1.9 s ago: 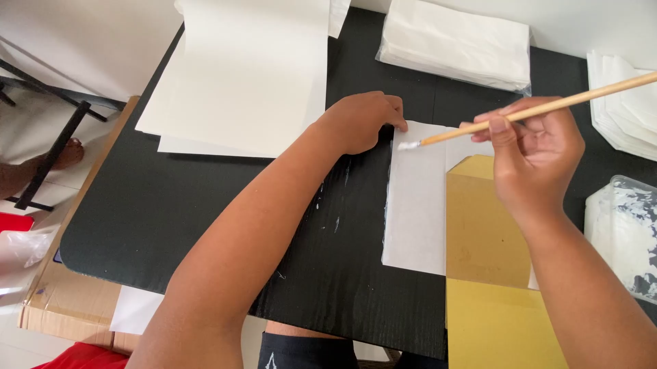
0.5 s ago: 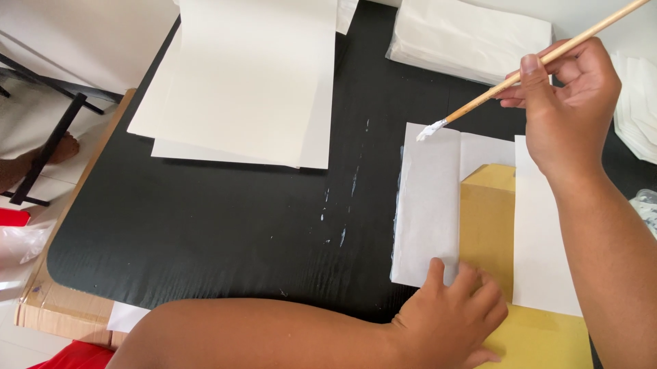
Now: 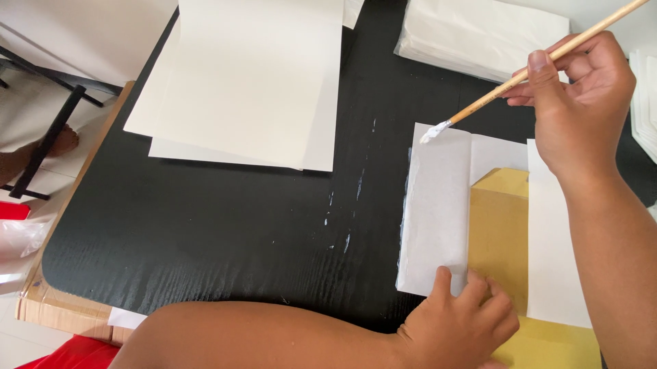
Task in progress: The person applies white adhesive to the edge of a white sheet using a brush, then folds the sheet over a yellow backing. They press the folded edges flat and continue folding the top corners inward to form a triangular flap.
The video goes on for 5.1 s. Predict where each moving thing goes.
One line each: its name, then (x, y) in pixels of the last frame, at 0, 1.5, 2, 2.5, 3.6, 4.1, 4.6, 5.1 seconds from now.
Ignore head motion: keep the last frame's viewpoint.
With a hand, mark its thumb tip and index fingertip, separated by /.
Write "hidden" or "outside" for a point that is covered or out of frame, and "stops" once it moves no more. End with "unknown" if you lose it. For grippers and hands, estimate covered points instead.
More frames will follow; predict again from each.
wooden glue brush: (534, 70) hidden outside outside (552, 70) (550, 57) (540, 57) (543, 55)
white paper sheet: (488, 213) (502, 227) (504, 234) (498, 229) (488, 219) stops
yellow cardboard template: (529, 318) (534, 319) (546, 332) (535, 324) (516, 315) stops

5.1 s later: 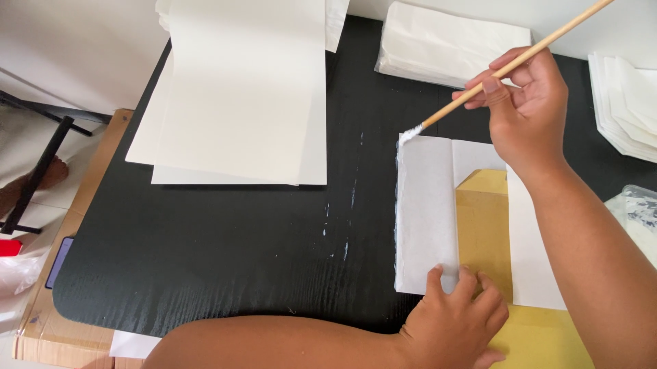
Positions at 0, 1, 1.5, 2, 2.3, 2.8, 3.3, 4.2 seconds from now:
wooden glue brush: (511, 67) (513, 60) (505, 72) (506, 71) (508, 61) (549, 55) outside outside
white paper sheet: (477, 216) (476, 218) (478, 217) (478, 219) (477, 219) (482, 220) (510, 230) (519, 243)
yellow cardboard template: (514, 306) (513, 307) (514, 308) (515, 309) (514, 309) (514, 308) (542, 316) (546, 327)
left hand: (500, 356)/(493, 294) (498, 356)/(492, 295) (501, 355)/(495, 294) (502, 357)/(494, 296) (500, 356)/(493, 297) (501, 357)/(494, 295) outside/(504, 302) outside
right hand: (483, 69)/(495, 71) (489, 58)/(502, 62) (476, 78)/(490, 80) (484, 71)/(498, 74) (495, 54)/(511, 57) (522, 57)/(539, 59) outside outside

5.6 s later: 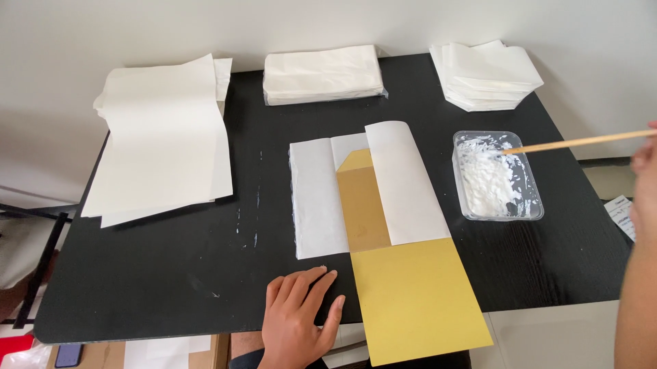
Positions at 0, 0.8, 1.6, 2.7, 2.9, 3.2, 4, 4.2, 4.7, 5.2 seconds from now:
wooden glue brush: (585, 141) (540, 155) stops
white paper sheet: (364, 191) (364, 191) (361, 190) (364, 189) (365, 188) (364, 187) (381, 183) stops
left hand: (341, 297)/(334, 275) (342, 295)/(333, 272) (362, 300)/(341, 269) (381, 280)/(353, 241) (386, 270)/(355, 232) (390, 260)/(349, 217) (383, 251)/(376, 228) (347, 251)/(370, 220) (356, 251)/(378, 220) (375, 257)/(374, 217)
right hand: (656, 135)/(647, 127) (523, 238)/(516, 236) (389, 271)/(389, 241) (389, 271)/(386, 242) (392, 272)/(386, 243) (392, 271)/(387, 243) (393, 269)/(388, 246) (392, 268)/(388, 245) (391, 269)/(407, 246) (390, 267)/(405, 235)

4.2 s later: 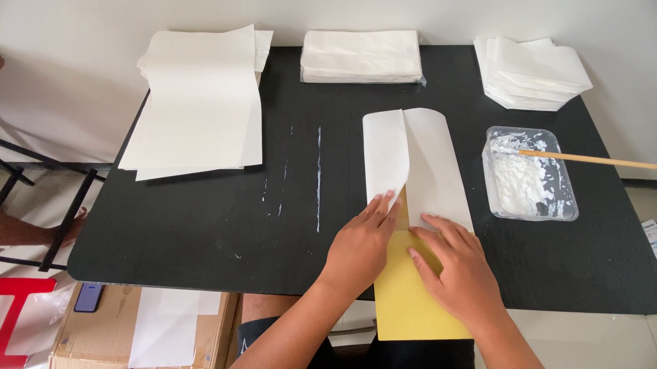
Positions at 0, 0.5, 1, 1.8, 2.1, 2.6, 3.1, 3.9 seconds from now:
left hand: (370, 232)/(397, 204) (378, 234)/(405, 204) (398, 241)/(403, 200) (397, 240)/(403, 201) (396, 239)/(403, 202) (397, 239)/(405, 205) (391, 192)/(395, 168) (392, 112)/(390, 115)
right hand: (414, 254)/(412, 231) (413, 254)/(431, 234) (412, 253)/(431, 223) (411, 252)/(416, 223) (411, 252)/(416, 226) (413, 252)/(418, 229) (411, 249)/(419, 235) (410, 228)/(420, 186)

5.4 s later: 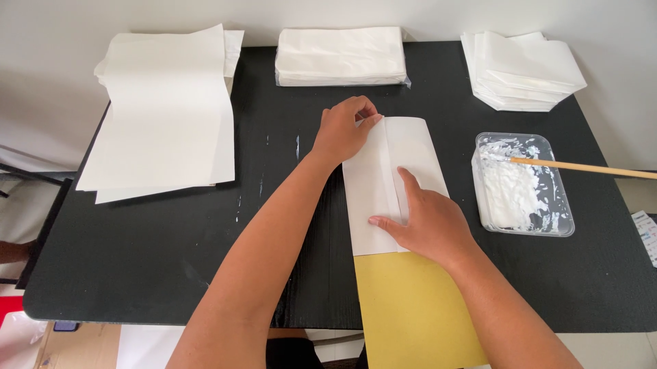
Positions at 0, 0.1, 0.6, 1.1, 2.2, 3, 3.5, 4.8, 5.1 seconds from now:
white paper sheet: (396, 183) (397, 183) (398, 184) (396, 183) (367, 166) (365, 171) (368, 176) stops
yellow cardboard template: (404, 259) (405, 260) (406, 260) (407, 258) (372, 238) (369, 245) (370, 247) (378, 249) (376, 249)
left hand: (377, 120)/(378, 120) (374, 121)/(377, 121) (375, 128)/(373, 122) (390, 194)/(388, 166) (368, 196)/(365, 158) (382, 255)/(381, 201) (382, 256)/(383, 205) (385, 279)/(389, 231) (384, 277)/(388, 230)
right hand: (375, 222)/(402, 175) (376, 222)/(403, 173) (375, 222)/(396, 174) (379, 221)/(399, 175) (416, 314)/(435, 284) (387, 186)/(389, 163) (361, 166)/(360, 143) (355, 148)/(366, 99) (358, 120)/(378, 84)

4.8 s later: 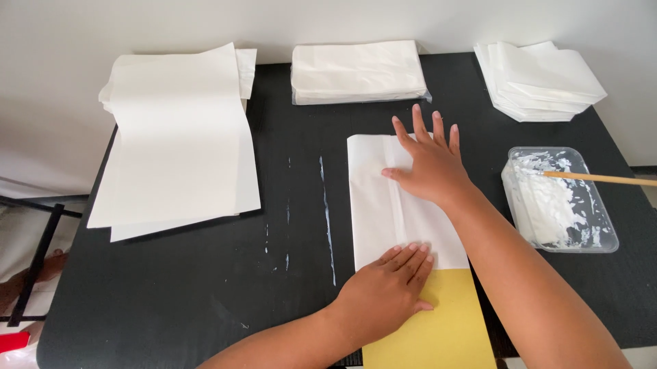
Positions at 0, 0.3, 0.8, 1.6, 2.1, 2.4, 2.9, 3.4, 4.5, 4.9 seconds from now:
left hand: (431, 308)/(431, 258) (430, 307)/(430, 256) (416, 274)/(427, 246) (409, 193)/(402, 158) (423, 195)/(413, 147) (406, 277)/(409, 230) (404, 157)/(392, 128) (404, 267)/(417, 225) (410, 297)/(412, 247) (409, 202)/(407, 163)
right hand: (385, 169)/(394, 119) (386, 140)/(403, 101) (436, 196)/(459, 228) (412, 292)/(403, 258) (415, 293)/(405, 260) (414, 295)/(403, 261) (413, 293)/(403, 258) (415, 293)/(404, 260) (415, 296)/(405, 271) (417, 294)/(406, 268)

